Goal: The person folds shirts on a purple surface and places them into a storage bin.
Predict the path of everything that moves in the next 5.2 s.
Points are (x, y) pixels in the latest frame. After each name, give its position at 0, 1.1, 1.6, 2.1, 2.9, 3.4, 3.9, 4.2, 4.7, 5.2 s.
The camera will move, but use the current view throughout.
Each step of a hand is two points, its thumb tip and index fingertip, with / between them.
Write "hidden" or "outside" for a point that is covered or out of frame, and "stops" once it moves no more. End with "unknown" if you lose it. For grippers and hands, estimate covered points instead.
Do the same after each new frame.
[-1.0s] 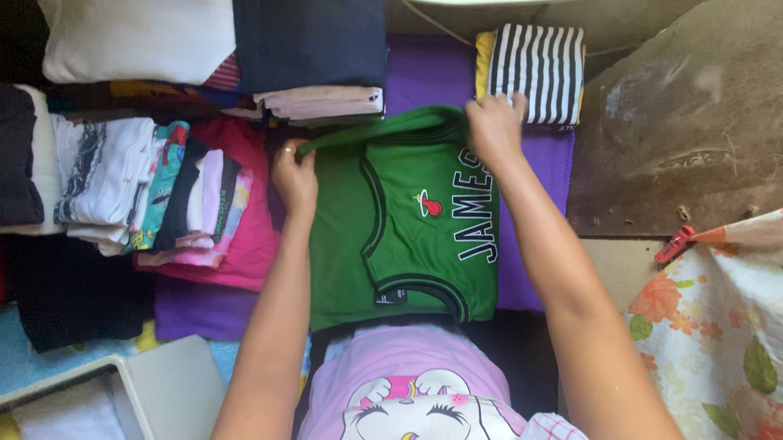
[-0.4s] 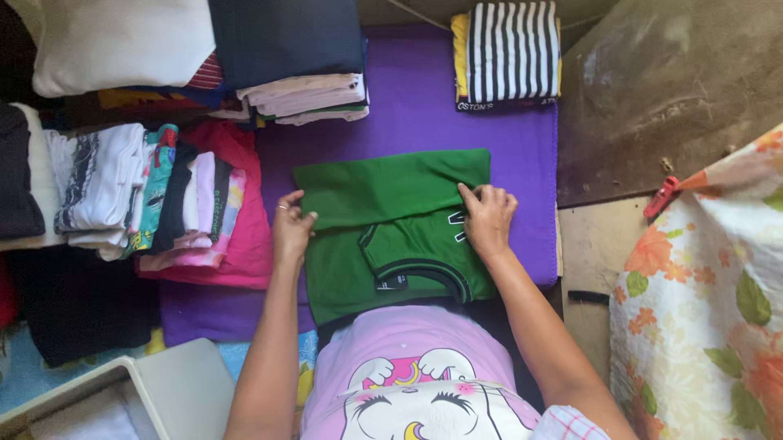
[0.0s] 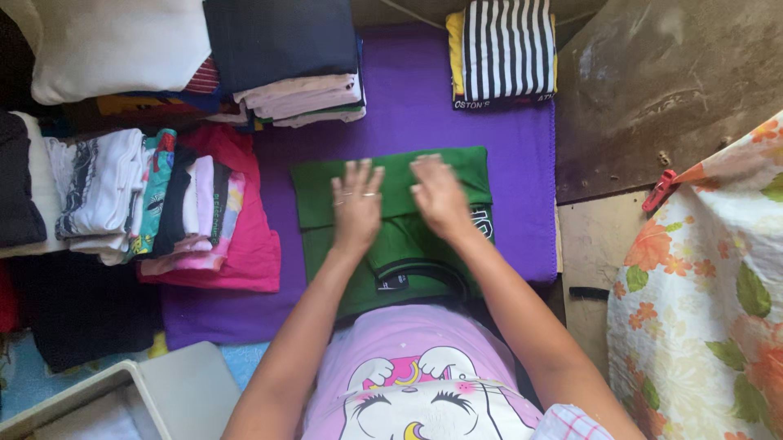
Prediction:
green basketball jersey: (394, 226) (386, 214) (385, 191) (384, 191) (377, 173) (381, 168) (386, 173) (395, 171) (421, 164) (445, 164)
left hand: (379, 194)/(379, 167) (297, 166)/(277, 155) (374, 215)/(360, 184) (334, 305)/(331, 250) (292, 197)/(291, 200) (292, 195)/(287, 197) (315, 204)/(290, 203) (321, 195)/(299, 185) (382, 194)/(377, 189) (389, 197)/(361, 175)
right hand: (416, 186)/(418, 162) (463, 147)/(472, 134) (403, 205)/(419, 167) (463, 281)/(459, 231) (467, 155)/(480, 141) (460, 170)/(483, 156) (411, 211)/(430, 170) (343, 248)/(339, 200) (383, 204)/(397, 167) (392, 232)/(401, 195)

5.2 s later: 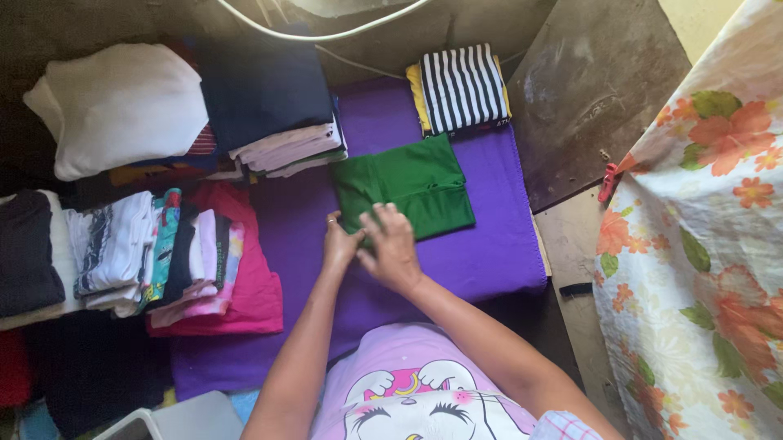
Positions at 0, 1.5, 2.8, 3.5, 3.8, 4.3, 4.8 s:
green basketball jersey: (405, 189) (412, 242) (402, 248) (393, 240) (312, 298) outside outside
left hand: (363, 229)/(336, 214) (374, 202)/(410, 228) (379, 209)/(370, 202) (312, 311)/(306, 308) outside outside outside
right hand: (367, 253)/(369, 216) (458, 238)/(447, 228) (384, 223)/(395, 206) (371, 227)/(378, 218) (273, 283)/(280, 271) outside outside

